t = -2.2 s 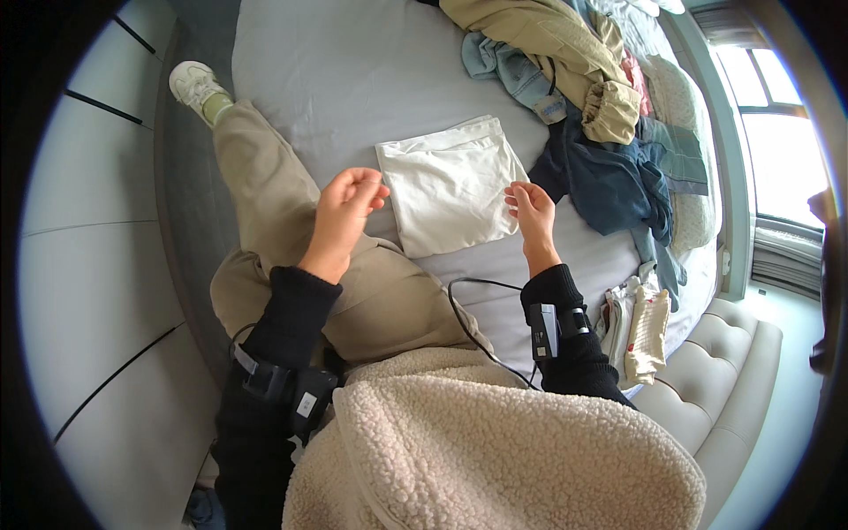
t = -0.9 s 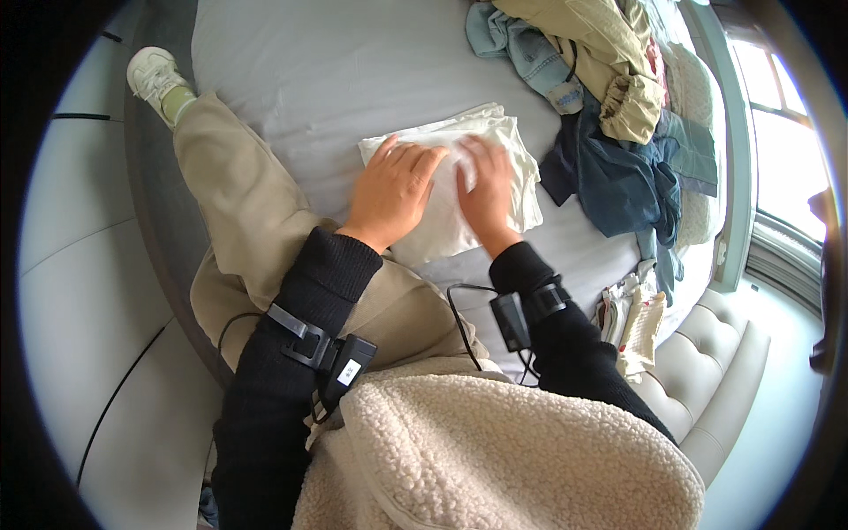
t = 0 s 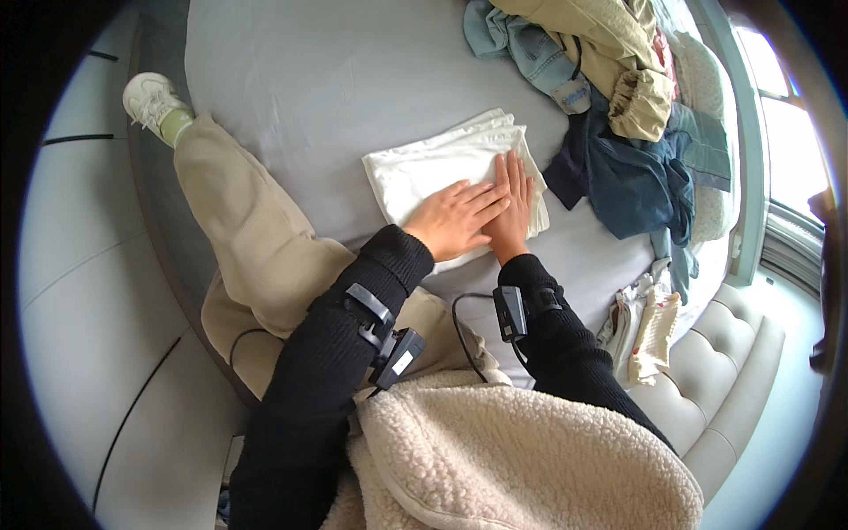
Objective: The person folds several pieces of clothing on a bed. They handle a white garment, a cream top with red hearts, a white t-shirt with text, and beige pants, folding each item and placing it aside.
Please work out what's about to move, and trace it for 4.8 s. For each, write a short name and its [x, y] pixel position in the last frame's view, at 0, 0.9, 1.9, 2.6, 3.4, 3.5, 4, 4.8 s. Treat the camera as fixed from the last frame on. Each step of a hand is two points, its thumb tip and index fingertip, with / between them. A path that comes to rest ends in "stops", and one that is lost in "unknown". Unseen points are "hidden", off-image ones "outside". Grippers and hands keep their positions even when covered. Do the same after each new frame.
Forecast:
folded white t-shirt: [448, 179] [448, 179] [482, 207] [700, 356] [644, 327] stops
beige pants: [603, 46] [603, 46] [603, 46] [603, 46] [603, 46] [603, 46] [603, 46] [480, 123]
left hand: [487, 231]/[501, 191] [398, 229]/[423, 194] [394, 231]/[420, 217] [713, 342]/[727, 345] [420, 223]/[431, 199] [407, 219]/[415, 196] [362, 172]/[372, 164] [398, 142]/[392, 135]
right hand: [487, 187]/[498, 155] [487, 191]/[494, 162] [503, 251]/[487, 245] [698, 391]/[699, 372] [627, 343]/[644, 356] [627, 332]/[647, 342] [516, 113]/[534, 80] [411, 280]/[419, 260]

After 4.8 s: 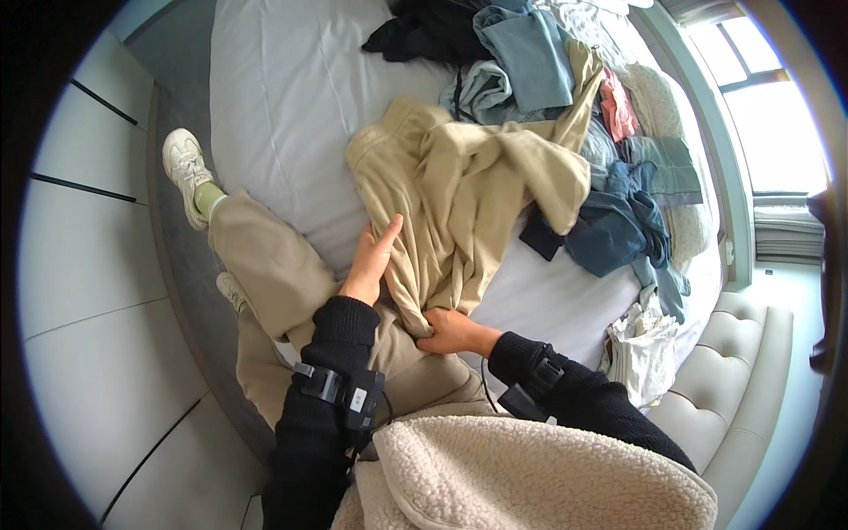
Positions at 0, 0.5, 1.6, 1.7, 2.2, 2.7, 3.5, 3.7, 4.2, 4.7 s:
beige pants: [457, 199] [456, 233] [349, 377] [348, 360] [93, 234] hidden hidden hidden hidden hidden
left hand: [398, 220]/[392, 214] [422, 334]/[435, 323] [54, 314]/[53, 290] [72, 308]/[70, 288] unknown
right hand: [418, 338]/[424, 321] [451, 270]/[447, 261] [438, 337]/[434, 277] [433, 327]/[429, 275] [319, 84]/[323, 71] unknown

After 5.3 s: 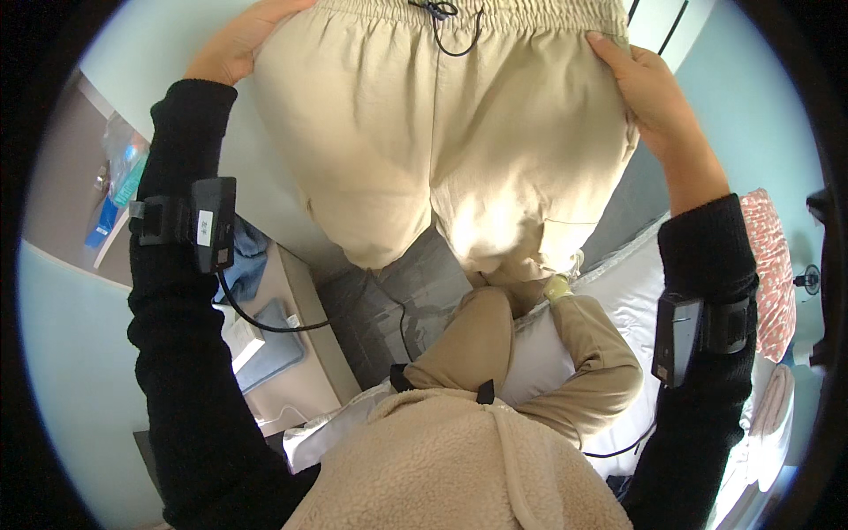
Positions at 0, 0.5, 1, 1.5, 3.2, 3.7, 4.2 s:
beige pants: [444, 152] [486, 159] [515, 163] [557, 150] [507, 146] [658, 202] [796, 383]
left hand: outside/[333, 5] [463, 19]/[467, 21] [423, 65]/[444, 56] [440, 137]/[469, 155] outside [726, 23]/[731, 33] [805, 332]/[803, 334]
right hand: [584, 35]/[577, 55] [542, 47]/[534, 78] [582, 43]/[566, 45] [691, 19]/[652, 5] unknown

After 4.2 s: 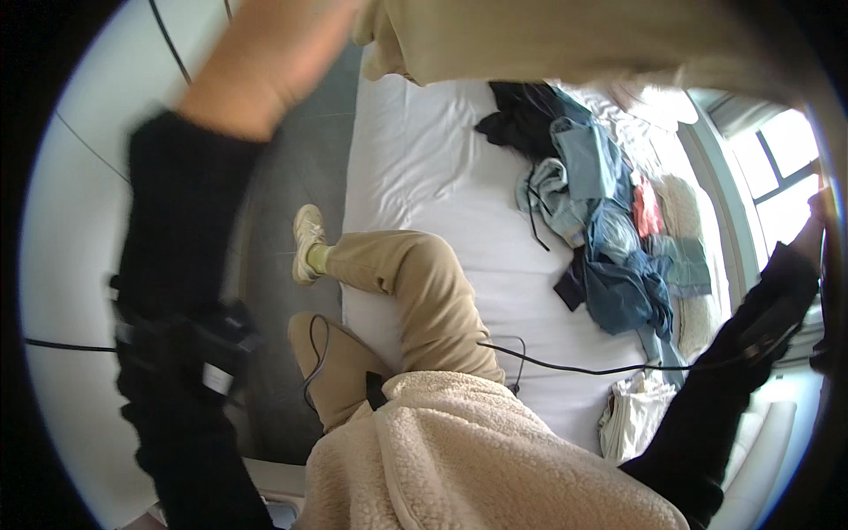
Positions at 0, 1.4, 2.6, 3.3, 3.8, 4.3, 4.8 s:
beige pants: [556, 42] [541, 326] [515, 245] [498, 246] [515, 261] [516, 264] [530, 292]
left hand: outside [491, 343]/[497, 336] [495, 336]/[500, 328] [489, 334]/[487, 333] [499, 337]/[490, 352] [481, 295]/[478, 302] [496, 251]/[469, 243]
right hand: [752, 84]/[717, 35] [695, 407]/[701, 389] [580, 164]/[580, 151] [556, 304]/[553, 305] [588, 302]/[582, 302] [557, 323]/[558, 322] [578, 355]/[560, 364]

